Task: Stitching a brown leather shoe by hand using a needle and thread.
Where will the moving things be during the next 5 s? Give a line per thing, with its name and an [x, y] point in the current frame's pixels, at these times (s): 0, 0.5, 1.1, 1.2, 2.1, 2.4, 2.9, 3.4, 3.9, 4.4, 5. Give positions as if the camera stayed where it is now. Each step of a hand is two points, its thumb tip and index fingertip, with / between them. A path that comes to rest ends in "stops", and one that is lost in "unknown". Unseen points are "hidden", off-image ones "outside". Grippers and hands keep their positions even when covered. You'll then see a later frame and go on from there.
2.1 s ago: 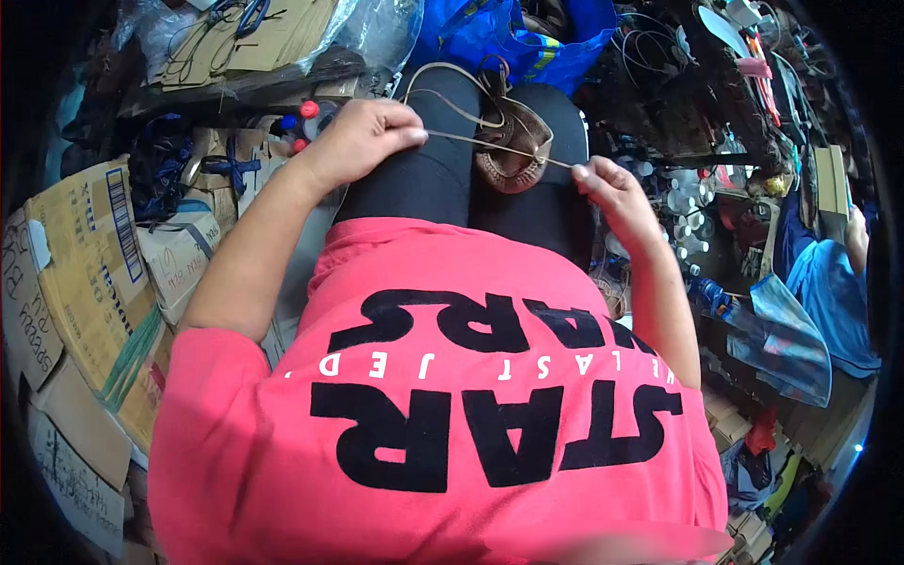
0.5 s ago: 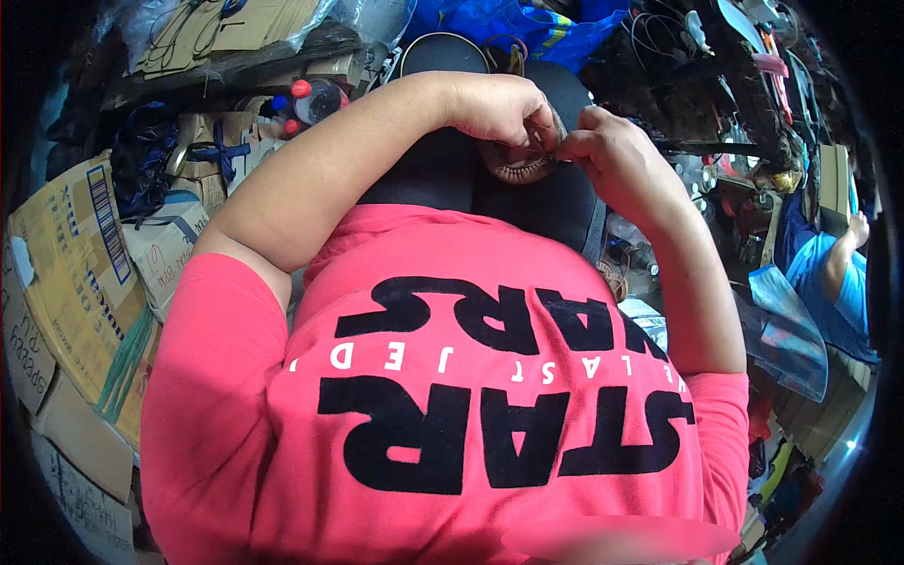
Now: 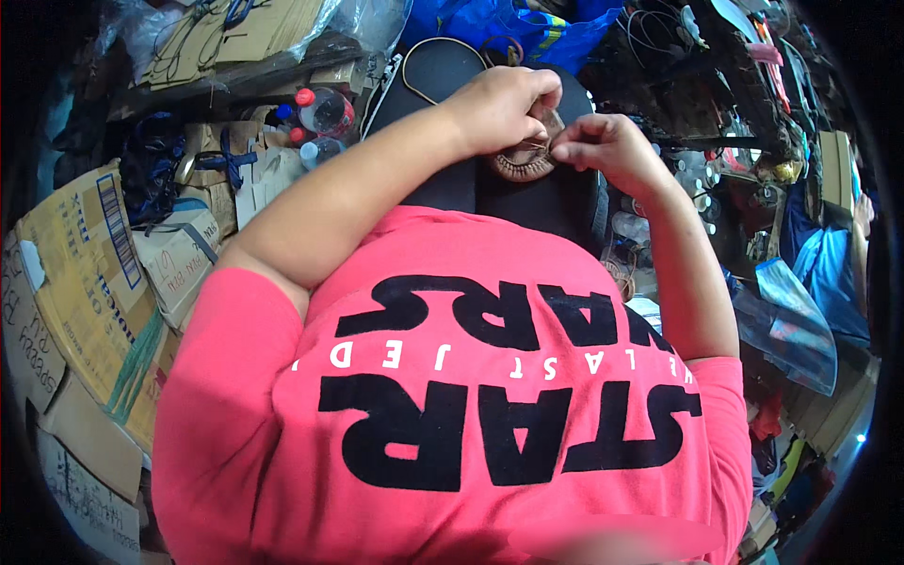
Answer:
brown leather shoe: [525, 147] [522, 124] [522, 124] [522, 124] [525, 137] [522, 137] [523, 138] [522, 139] [523, 139] [524, 144] [530, 143]
tan stitching thread with needles: [544, 145] [550, 140] [526, 126] [531, 129] [565, 145] [560, 145] [558, 147] stops
left hand: [538, 129]/[542, 108] [476, 26]/[508, 52] [376, 54]/[388, 52] [346, 34]/[361, 16] [556, 131]/[562, 130] [551, 132]/[560, 133] [547, 133]/[558, 136] [547, 134]/[559, 136] [545, 134]/[558, 138] [542, 139]/[554, 135] [531, 125]/[545, 106]
right hand: [558, 153]/[558, 151] [652, 103]/[621, 101] [635, 162]/[623, 157] [669, 177]/[667, 161] [601, 158]/[595, 150] [599, 156]/[590, 146] [595, 157]/[588, 149] [587, 158]/[580, 148] [583, 160]/[577, 148] [585, 152]/[572, 145] [577, 146]/[574, 146]

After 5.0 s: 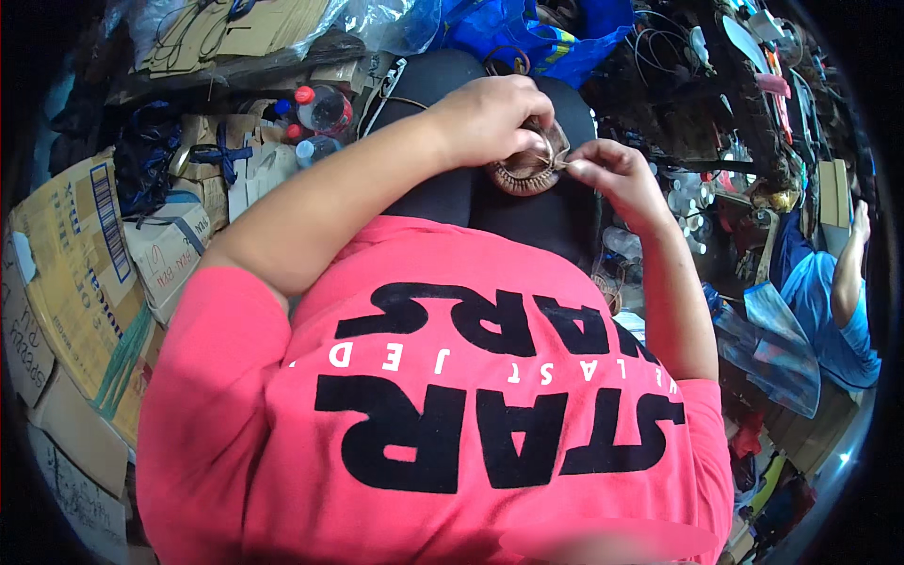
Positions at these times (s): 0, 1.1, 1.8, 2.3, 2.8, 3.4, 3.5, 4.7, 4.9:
brown leather shoe: [528, 158] [521, 137] [523, 133] [532, 136] [532, 130] [531, 137] stops
tan stitching thread with needles: [551, 160] [514, 139] [510, 143] [528, 150] [541, 149] [536, 157] [536, 158] [545, 163] [547, 163]
left hand: [531, 141]/[546, 122] [363, 84]/[370, 80] [494, 74]/[483, 56] [512, 113]/[522, 100] [492, 143]/[502, 114] [464, 145]/[497, 136] [472, 150]/[496, 142] [510, 154]/[524, 152] [515, 153]/[527, 153]
right hand: [575, 165]/[572, 164] [643, 198]/[645, 182] [549, 166]/[564, 174] [556, 158]/[567, 165] [558, 158]/[570, 160] [577, 189]/[570, 176] [577, 190]/[570, 178] [577, 181]/[563, 169] [575, 180]/[562, 166]

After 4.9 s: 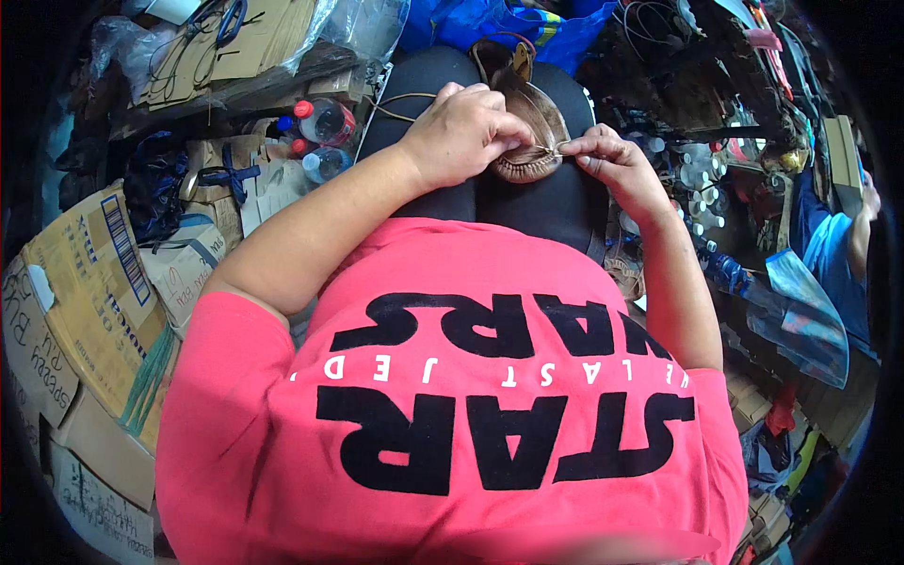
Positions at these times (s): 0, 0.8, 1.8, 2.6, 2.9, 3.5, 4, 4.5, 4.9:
left hand: [513, 141]/[525, 140] [503, 144]/[509, 139] [508, 132]/[523, 132] [511, 130]/[525, 131] [507, 134]/[523, 131] [501, 140]/[514, 135] [505, 139]/[515, 132] [530, 148]/[530, 137] [512, 152]/[511, 145]
right hand: [578, 161]/[563, 148] [576, 171]/[565, 154] [578, 164]/[559, 148] [574, 164]/[562, 146] [575, 163]/[566, 149] [573, 164]/[567, 151] [570, 163]/[564, 151] [562, 153]/[559, 143] [570, 170]/[579, 166]

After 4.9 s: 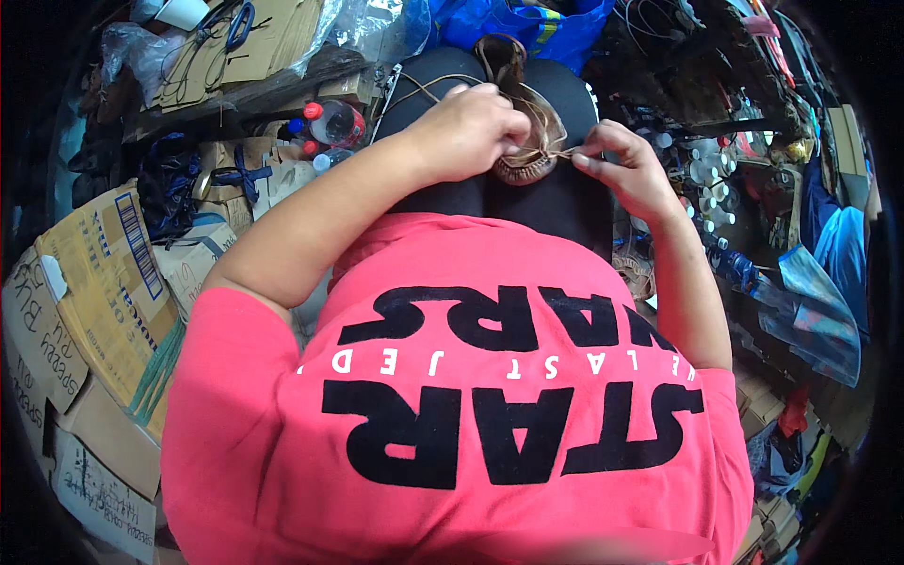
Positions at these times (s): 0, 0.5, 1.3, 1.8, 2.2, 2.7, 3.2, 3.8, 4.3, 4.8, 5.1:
brown leather shoe: [534, 124] [537, 118] [517, 126] [517, 126] [517, 126] [519, 145] [517, 144] [520, 154] [530, 143] [516, 124] [516, 124]
tan stitching thread with needles: [548, 151] [566, 155] [537, 144] [550, 155] [536, 129] [560, 141] [555, 144] [550, 156] [549, 149] [543, 143] [530, 138]
left hand: [517, 147]/[515, 140] [530, 147]/[530, 144] [416, 119]/[426, 116] [473, 130]/[477, 155] unknown
right hand: [575, 164]/[584, 160] [619, 176]/[629, 178] [639, 180]/[636, 176] [717, 149]/[689, 160] [731, 264]/[731, 260] [600, 148]/[592, 133] [570, 155]/[566, 145] [582, 162]/[565, 158] [580, 136]/[573, 142] [668, 106]/[644, 110] [659, 131]/[654, 176]

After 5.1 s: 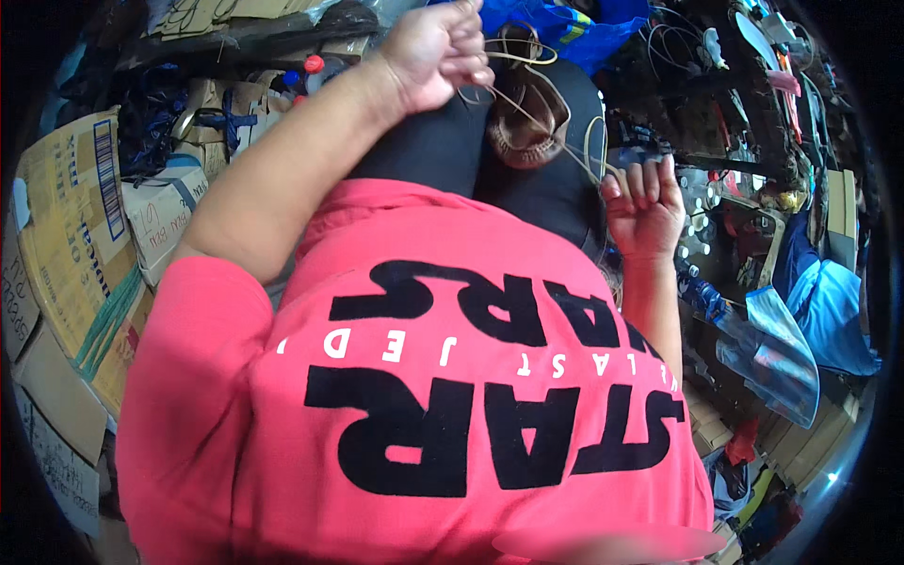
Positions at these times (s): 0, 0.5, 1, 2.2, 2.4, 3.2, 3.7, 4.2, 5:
brown leather shoe: [527, 113] [527, 113] [535, 142] [528, 133] [528, 134] [530, 140] [537, 116] stops
tan stitching thread with needles: [544, 130] [538, 123] [572, 162] [557, 145] [557, 147] [557, 144] [546, 136] [543, 131] [550, 142]
left hand: outside/[458, 35] [456, 34]/[467, 30] [568, 144]/[558, 128] [551, 131]/[566, 139] [550, 131]/[564, 139] [542, 129]/[563, 128] [502, 131]/[514, 126] [493, 110]/[509, 99] [512, 127]/[529, 127]
right hand: [665, 153]/[651, 194] [672, 173]/[668, 158] [581, 182]/[604, 195] [594, 179]/[583, 158] [593, 171]/[579, 153] [575, 161]/[569, 146] [583, 176]/[570, 153] [587, 187]/[568, 152] [589, 175]/[568, 151]

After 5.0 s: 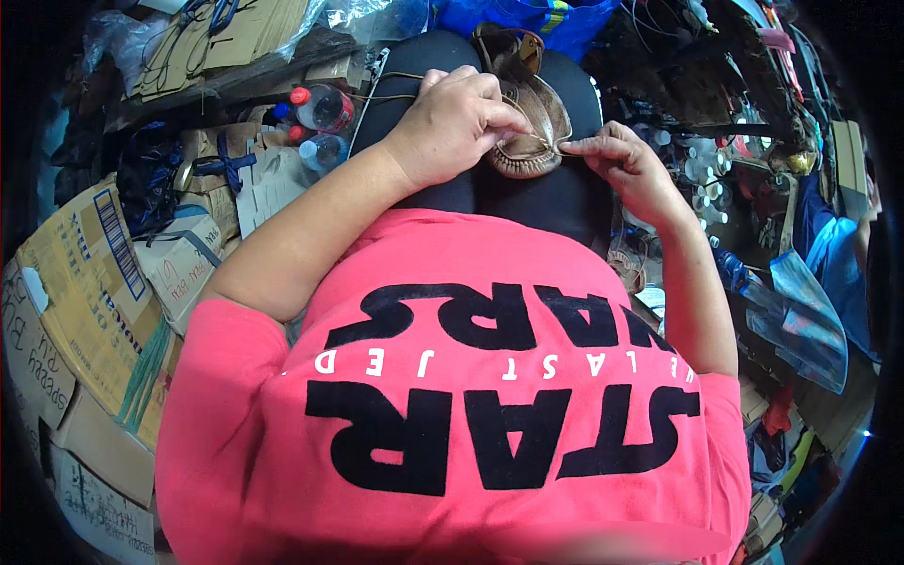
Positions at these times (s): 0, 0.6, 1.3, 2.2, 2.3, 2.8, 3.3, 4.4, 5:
tan stitching thread with needles: [545, 141] [546, 144] [549, 141] [546, 136] [549, 134] [550, 144] [573, 153] [550, 143] [523, 133]
left hand: [504, 132]/[522, 129] [507, 138]/[525, 137] [519, 137]/[535, 139] [513, 137]/[520, 127] [520, 136]/[522, 127] [519, 138]/[515, 130] [533, 141]/[535, 138] [360, 44]/[365, 57] [81, 123]/[74, 125]
right hand: [591, 166]/[566, 146] [597, 164]/[564, 145] [589, 160]/[561, 142] [575, 161]/[563, 134] [570, 155]/[560, 133] [572, 147]/[576, 146] [624, 165]/[626, 166] [690, 127]/[679, 124] [730, 276]/[731, 275]

